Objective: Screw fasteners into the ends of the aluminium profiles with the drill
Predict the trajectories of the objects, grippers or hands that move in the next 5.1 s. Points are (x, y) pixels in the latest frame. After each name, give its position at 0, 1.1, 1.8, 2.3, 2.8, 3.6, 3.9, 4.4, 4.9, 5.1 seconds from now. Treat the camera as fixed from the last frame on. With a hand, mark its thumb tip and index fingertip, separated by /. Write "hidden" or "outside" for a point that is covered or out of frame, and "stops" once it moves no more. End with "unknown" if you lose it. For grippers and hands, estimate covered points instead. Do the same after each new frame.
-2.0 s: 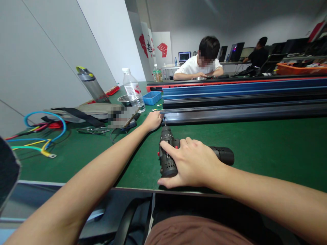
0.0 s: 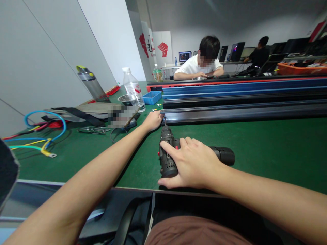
right hand: (159, 186)/(163, 146) (166, 157)/(172, 160) (157, 185)/(159, 142) (157, 185)/(161, 143) (157, 185)/(163, 146) stops

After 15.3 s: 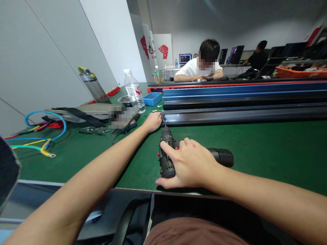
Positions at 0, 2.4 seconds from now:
black cordless drill: (180, 157) (187, 165)
long dark grey aluminium profile: (238, 115) (249, 114)
right hand: (157, 186)/(164, 148) (277, 105)/(280, 104)

